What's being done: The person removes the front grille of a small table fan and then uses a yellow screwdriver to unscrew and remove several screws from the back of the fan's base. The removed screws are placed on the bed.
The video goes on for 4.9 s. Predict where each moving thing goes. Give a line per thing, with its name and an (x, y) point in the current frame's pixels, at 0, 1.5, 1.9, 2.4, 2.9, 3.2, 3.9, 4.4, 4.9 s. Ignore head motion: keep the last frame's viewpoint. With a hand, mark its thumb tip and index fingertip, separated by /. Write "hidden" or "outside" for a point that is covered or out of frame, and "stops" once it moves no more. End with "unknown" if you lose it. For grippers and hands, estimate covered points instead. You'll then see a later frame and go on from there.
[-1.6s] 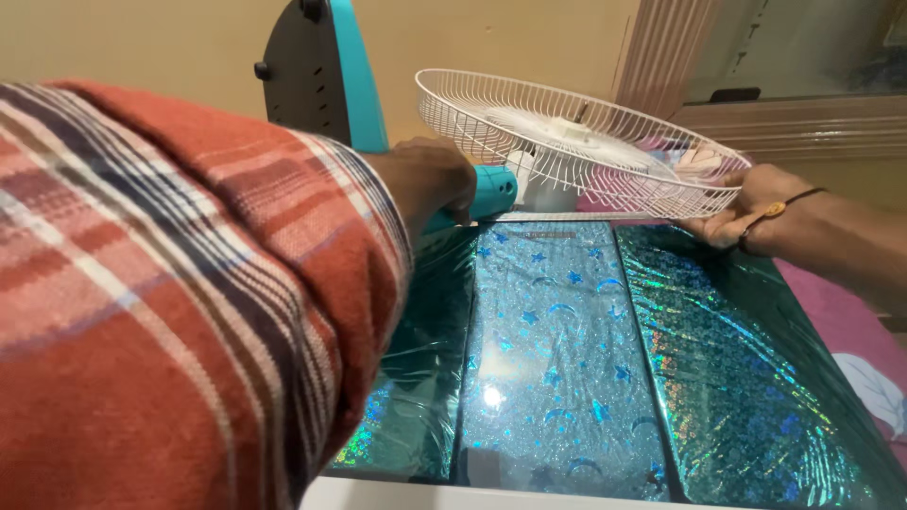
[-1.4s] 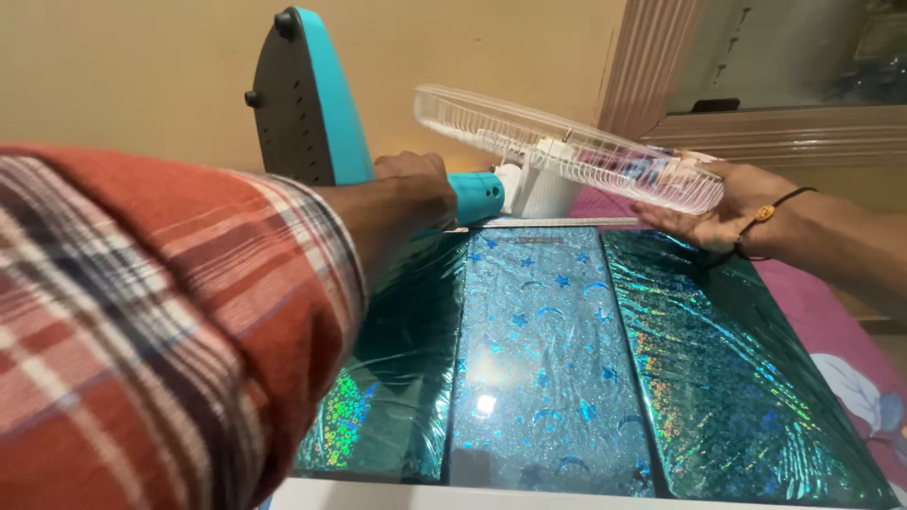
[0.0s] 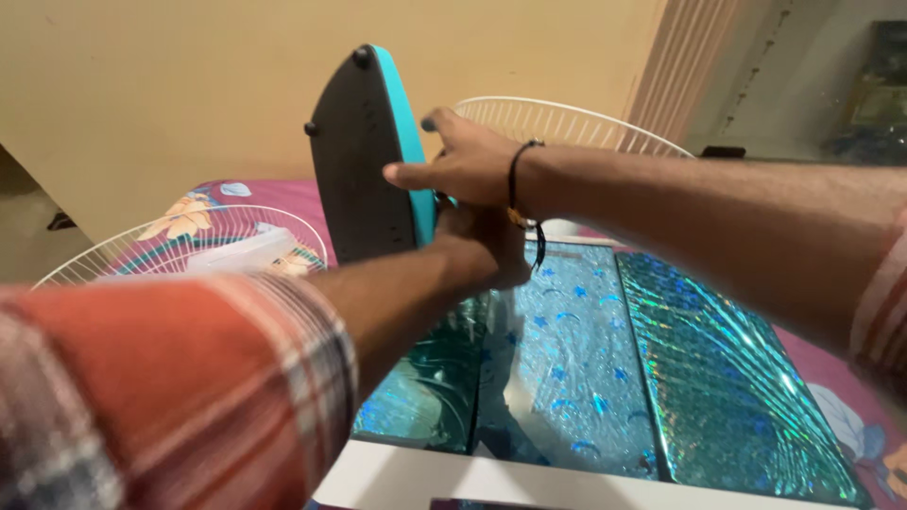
teal table fan with black base: (418, 191) (466, 210) (478, 230) (544, 237) (574, 228) (562, 240) (550, 233) (533, 223) (544, 229)
white power cord: hidden (77, 466) (77, 466) (77, 466) (77, 466) (77, 466) (292, 363) outside outside
left hand: (518, 269)/(506, 218) (391, 153)/(403, 169) (421, 190)/(423, 156) (478, 200)/(476, 167) (518, 192)/(484, 150) (519, 203)/(516, 154) (417, 372)/(409, 338) (475, 437)/(499, 418) (619, 459)/(624, 431)
right hand: (389, 176)/(431, 120) (466, 268)/(491, 184) (496, 253)/(533, 194) (588, 246)/(607, 188) (626, 238)/(639, 186) (613, 263)/(633, 224) (608, 251)/(616, 219) (586, 242)/(598, 205) (596, 254)/(606, 217)

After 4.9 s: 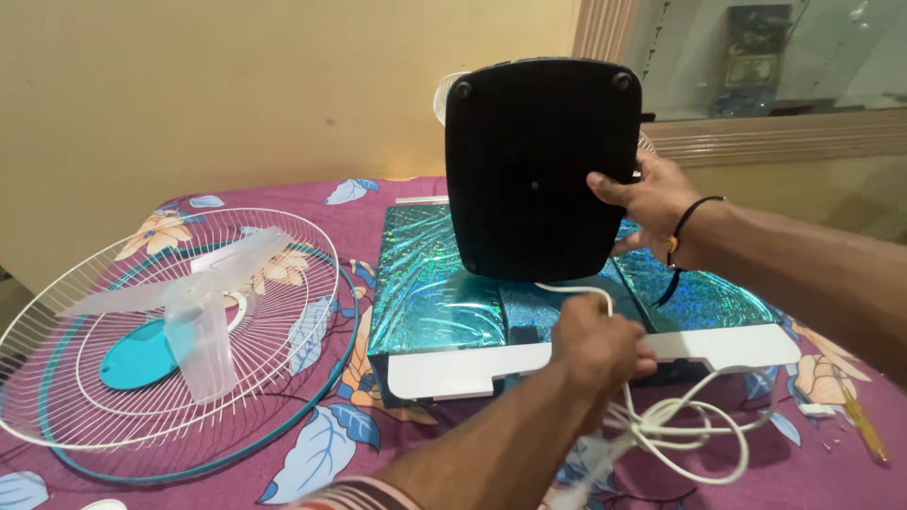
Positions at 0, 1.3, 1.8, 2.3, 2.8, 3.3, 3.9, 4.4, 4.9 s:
teal table fan with black base: (539, 176) (505, 172) (546, 172) (539, 178) (532, 179) stops
white power cord: (666, 425) (557, 425) stops
yellow screwdriver: (860, 421) (860, 421) (860, 421) (860, 421) (860, 421) (860, 421) (860, 421) (860, 421) (829, 391)
left hand: (624, 321)/(622, 307) (468, 178)/(428, 157) (513, 184)/(475, 163) (489, 168)/(435, 161) (546, 196)/(533, 168) (704, 297)/(692, 284) (805, 395)/(776, 371) (859, 401)/(815, 374) (816, 387)/(786, 361)
right hand: (590, 178)/(589, 155) (654, 241)/(650, 226) (645, 232)/(641, 218) (639, 216)/(639, 195) (658, 239)/(658, 226) (749, 323)/(736, 311) (877, 419)/(860, 404) outside/(894, 402) outside

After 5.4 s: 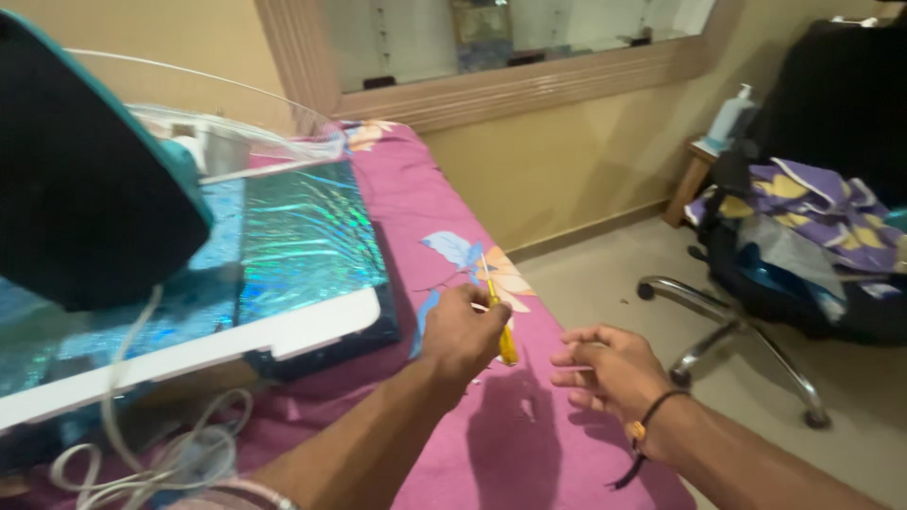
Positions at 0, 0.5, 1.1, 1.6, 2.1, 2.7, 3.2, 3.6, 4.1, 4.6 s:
teal table fan with black base: (106, 177) (106, 177) (106, 177) (106, 177) (106, 177) (106, 177) (106, 200) (122, 194) (128, 198) (116, 193)
yellow screwdriver: (500, 317) (404, 265) (163, 327) (245, 310) (192, 321) (19, 290) (21, 217) (85, 210) (110, 199) (145, 221)
left hand: (504, 306)/(492, 306) (407, 242)/(397, 257) (239, 313)/(232, 336) (122, 309)/(150, 324) outside outside (25, 95)/outside (73, 90)/(93, 45) (115, 96)/(117, 47) (83, 83)/(91, 46)
right hand: (573, 348)/(566, 343) (495, 306)/(484, 302) (252, 335)/(247, 371) (285, 302)/(306, 348) (217, 306)/(235, 323) (101, 271)/(116, 291) (122, 212)/(131, 226) (156, 201)/(170, 217) (166, 216)/(180, 226) (184, 215)/(194, 216)

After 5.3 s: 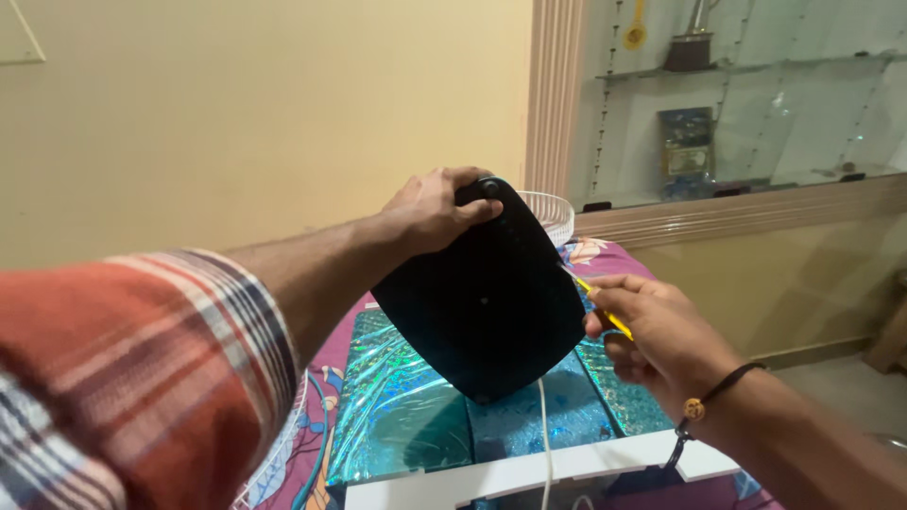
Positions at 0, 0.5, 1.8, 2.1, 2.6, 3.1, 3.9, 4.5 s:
yellow screwdriver: (598, 302) (591, 229) (535, 208) (533, 217) (545, 211) (538, 216) (523, 214) (512, 200)
right hand: (596, 292)/(591, 297) (586, 216)/(591, 241) (541, 193)/(504, 195) (540, 202)/(532, 209) (543, 199)/(546, 211) (540, 202)/(530, 217) (527, 201)/(527, 214) (516, 203)/(523, 214)

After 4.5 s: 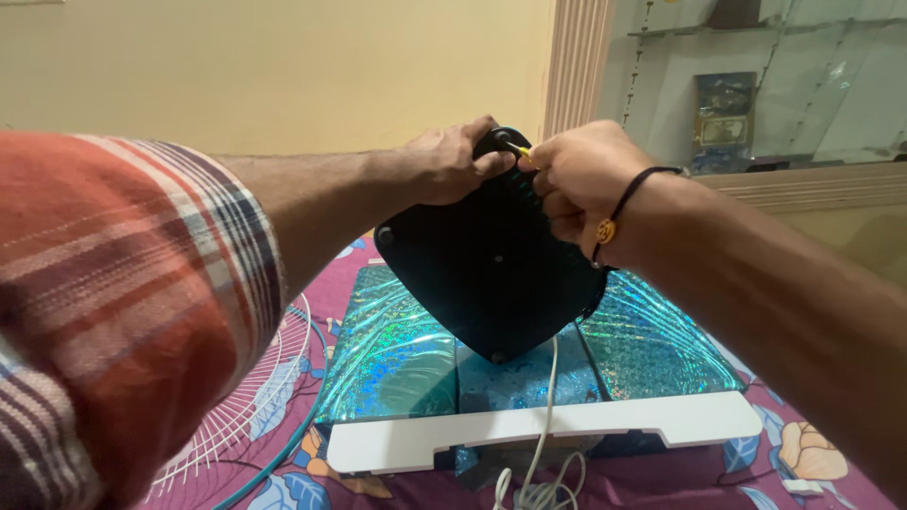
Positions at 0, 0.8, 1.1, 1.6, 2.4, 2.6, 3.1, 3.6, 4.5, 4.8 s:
yellow screwdriver: (526, 153) (519, 149) (513, 148) (586, 171) (539, 178) (537, 178) (533, 163) (533, 158) (530, 156) (540, 172)
left hand: (510, 159)/(491, 143) (511, 158)/(491, 143) (513, 159)/(492, 138) (512, 161)/(492, 143) (495, 212)/(487, 146) (493, 215)/(488, 148) (477, 218)/(490, 147) (478, 219)/(493, 147) (485, 212)/(486, 149) (501, 195)/(486, 146)
right hand: (531, 156)/(537, 168) (544, 169)/(538, 172) (535, 171)/(545, 167) (572, 171)/(570, 183) (562, 175)/(518, 191) (559, 175)/(517, 189) (549, 163)/(534, 196) (549, 160)/(553, 185) (551, 177)/(576, 167) (554, 189)/(569, 195)

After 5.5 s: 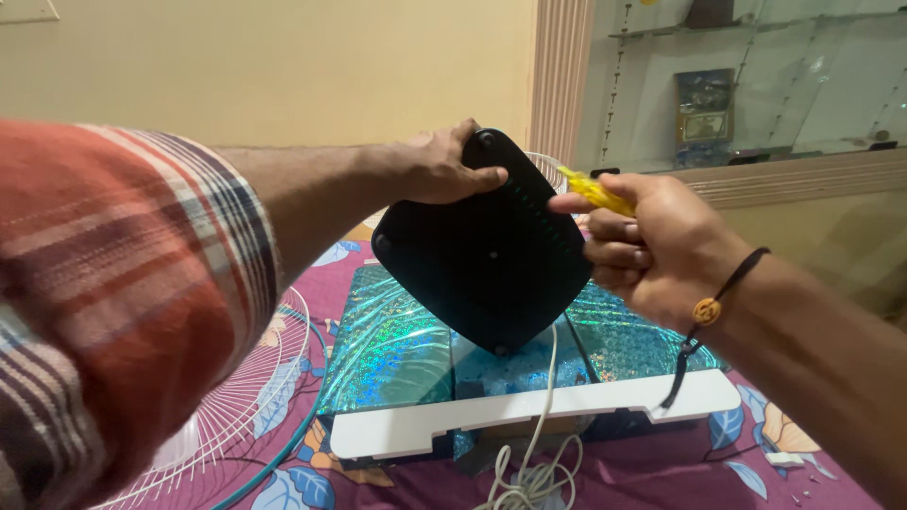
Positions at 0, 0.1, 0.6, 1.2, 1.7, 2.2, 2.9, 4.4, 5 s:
yellow screwdriver: (592, 193) (568, 190) (539, 165) (533, 170) (522, 171) (522, 151) (513, 150) (514, 168) (518, 170)
left hand: (502, 179)/(475, 137) (502, 170)/(474, 138) (495, 157)/(472, 146) (492, 156)/(469, 150) (482, 170)/(467, 148) (481, 177)/(479, 149) (485, 181)/(477, 143) (416, 242)/(404, 226) (418, 251)/(402, 228)
right hand: (617, 179)/(566, 201) (600, 185)/(549, 204) (556, 162)/(516, 175) (546, 164)/(512, 177) (540, 160)/(505, 189) (532, 141)/(537, 185) (554, 165)/(573, 163) (531, 161)/(500, 178) (533, 161)/(505, 184)

